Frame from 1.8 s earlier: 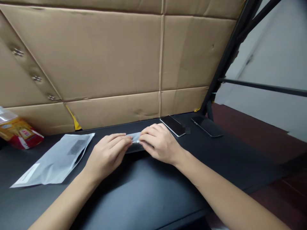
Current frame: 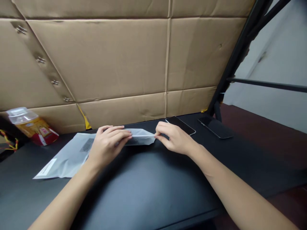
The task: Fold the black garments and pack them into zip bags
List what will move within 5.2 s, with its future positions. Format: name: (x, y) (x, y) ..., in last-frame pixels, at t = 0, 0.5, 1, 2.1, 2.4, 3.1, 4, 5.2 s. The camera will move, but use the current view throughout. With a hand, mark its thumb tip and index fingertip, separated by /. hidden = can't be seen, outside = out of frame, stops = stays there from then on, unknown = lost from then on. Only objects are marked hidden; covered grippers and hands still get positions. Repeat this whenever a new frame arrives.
frosted zip bag: (134, 137) (137, 135) (140, 135) (145, 138) (144, 139) (145, 139) (72, 151) (134, 146)
left hand: (129, 136)/(130, 137) (128, 138)/(128, 135) (130, 143)/(130, 142) (134, 143)/(136, 141) (137, 145)/(138, 140) (150, 150)/(149, 133) (124, 145)/(119, 130) (140, 155)/(145, 134)
right hand: (157, 135)/(160, 140) (163, 129)/(164, 133) (162, 128)/(165, 132) (156, 133)/(154, 135) (154, 139)/(153, 142) (144, 149)/(143, 136) (145, 152)/(143, 139) (153, 145)/(146, 143)

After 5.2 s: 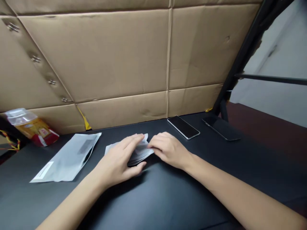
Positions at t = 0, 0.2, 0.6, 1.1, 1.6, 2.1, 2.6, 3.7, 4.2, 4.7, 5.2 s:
frosted zip bag: (133, 149) (139, 142) (145, 139) (145, 136) (146, 140) (152, 139) (143, 135) (139, 141) (140, 143) (129, 139) (126, 142)
black garment with white logos: hidden hidden hidden hidden hidden hidden hidden (144, 151) (159, 146) (155, 144) (144, 182)
left hand: (139, 159)/(144, 137) (135, 157)/(137, 140) (134, 148)/(136, 146) (124, 139)/(124, 141) (141, 153)/(137, 148) (140, 151)/(142, 153) (118, 138)/(120, 141) (136, 150)/(138, 136) (131, 153)/(139, 146) (126, 150)/(135, 145) (138, 181)/(155, 183)
right hand: (153, 148)/(146, 147) (163, 136)/(159, 138) (163, 140)/(165, 142) (167, 133)/(174, 136) (150, 148)/(146, 148) (148, 150)/(148, 151) (169, 125)/(169, 128) (157, 142)/(153, 146) (168, 124)/(166, 125) (173, 122)/(171, 122) (176, 177)/(163, 158)

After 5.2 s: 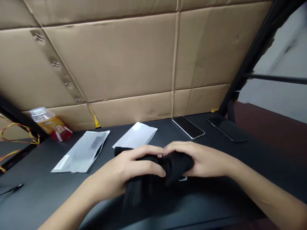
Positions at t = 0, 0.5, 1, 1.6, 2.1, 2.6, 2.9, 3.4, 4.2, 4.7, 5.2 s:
frosted zip bag: (136, 137) (136, 137) (136, 137) (136, 137) (136, 137) (136, 137) (136, 137) (136, 137) (136, 137) (99, 143) (91, 145)
frosted zip bag with white label: (83, 152) (83, 152) (83, 152) (83, 152) (82, 147) (119, 150) (142, 140) (146, 139) (149, 133) (95, 147) (90, 149)
black garment with white logos: (153, 172) (174, 173) (176, 191) (183, 195) (175, 191) stops
plain black garment: hidden hidden hidden hidden hidden hidden hidden (151, 143) (211, 116) (174, 124) (170, 136)
left hand: (146, 173)/(161, 176) (151, 201)/(151, 171) outside/(157, 199) (141, 197)/(149, 166) (104, 138)/(103, 142) (144, 154)/(146, 153) (132, 146)/(138, 144) (135, 147)/(138, 149) (142, 143)/(150, 132) (80, 156)/(103, 141) unknown
right hand: (180, 173)/(169, 155) (203, 172)/(195, 159) (222, 212)/(213, 199) (200, 146)/(194, 134) (167, 138)/(160, 131) (150, 151)/(152, 155) (160, 140)/(161, 148) (163, 140)/(156, 141) (213, 102)/(195, 105) (184, 115)/(182, 107) (173, 126)/(178, 128)

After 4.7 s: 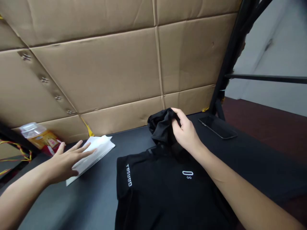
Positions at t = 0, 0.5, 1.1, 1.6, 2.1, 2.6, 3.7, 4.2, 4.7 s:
frosted zip bag: (94, 153) (85, 155) (75, 157) stops
frosted zip bag with white label: (90, 157) (85, 158) (78, 160) stops
plain black garment: (163, 128) (159, 140) (155, 149) (159, 145) (156, 138) (171, 209) (179, 197) (154, 205) (158, 194)
right hand: (171, 119)/(169, 111) (161, 131)/(166, 132) (152, 143)/(153, 143) (177, 155)/(173, 141) (182, 129)/(178, 124) (182, 166)/(177, 162) (224, 186)/(205, 178) (195, 206)/(192, 204) (194, 177)/(181, 162)

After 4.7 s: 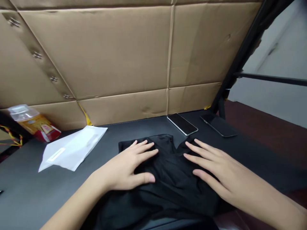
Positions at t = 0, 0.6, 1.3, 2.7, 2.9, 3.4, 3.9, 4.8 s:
plain black garment: (161, 185) (163, 180) (157, 179) (173, 169) (164, 169) (163, 166) (171, 166) (166, 166)
left hand: (153, 178)/(157, 150) (148, 157)/(152, 146) (125, 144)/(123, 145) (120, 163)/(120, 169) (139, 160)/(142, 155) (135, 185)/(147, 158) (131, 156)/(141, 156) (144, 157)/(141, 160)
right hand: (197, 171)/(185, 156) (195, 156)/(196, 150) (163, 140)/(164, 139) unknown

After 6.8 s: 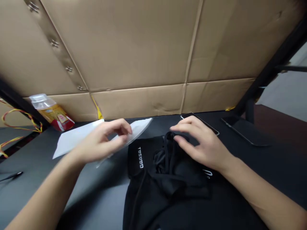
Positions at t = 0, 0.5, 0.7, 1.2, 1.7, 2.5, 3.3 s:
frosted zip bag with white label: (126, 136) (146, 176) (136, 171) (129, 166) (127, 177) (131, 181) (124, 181)
plain black garment: (175, 165) (175, 165) (175, 165) (171, 171) (165, 170) (163, 180) (151, 176)
left hand: (127, 137)/(129, 137) (156, 163)/(156, 162) (137, 143)/(130, 156) (131, 140)/(122, 152) (144, 149)/(134, 157) (151, 153)/(147, 162) (146, 153)/(153, 142)
right hand: (178, 137)/(172, 132) (170, 152)/(164, 156) (172, 151)/(169, 156) (178, 202)/(160, 159) (175, 180)/(158, 157) (165, 181)/(149, 174) (153, 185)/(136, 171)

